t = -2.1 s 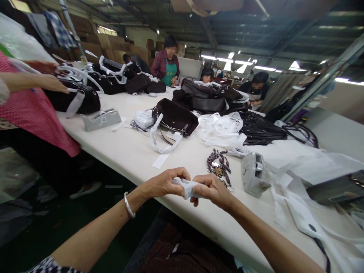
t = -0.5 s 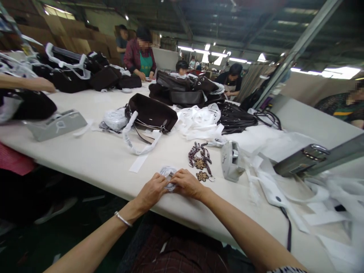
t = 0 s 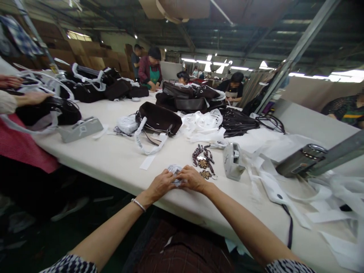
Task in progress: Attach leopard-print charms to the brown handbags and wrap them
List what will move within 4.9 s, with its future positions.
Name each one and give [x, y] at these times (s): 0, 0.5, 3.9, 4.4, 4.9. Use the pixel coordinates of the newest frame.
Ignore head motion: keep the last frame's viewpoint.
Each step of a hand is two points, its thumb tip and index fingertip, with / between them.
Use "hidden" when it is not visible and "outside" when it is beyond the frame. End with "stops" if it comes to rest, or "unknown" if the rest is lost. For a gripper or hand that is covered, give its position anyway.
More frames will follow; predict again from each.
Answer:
right hand: [179, 186]/[176, 180] [183, 181]/[177, 179] [252, 131]/[248, 134] [254, 133]/[253, 134] [244, 129]/[242, 128]

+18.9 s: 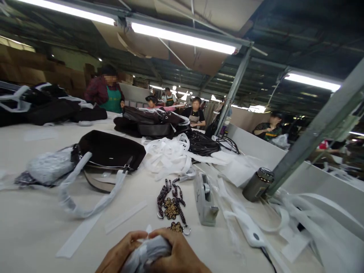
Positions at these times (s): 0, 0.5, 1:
coiled strap wrapped in white: [147, 254] outside outside

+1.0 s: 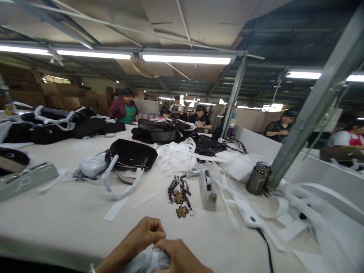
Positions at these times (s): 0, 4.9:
left hand: [165, 240]/[163, 241] [110, 132]/[111, 133]

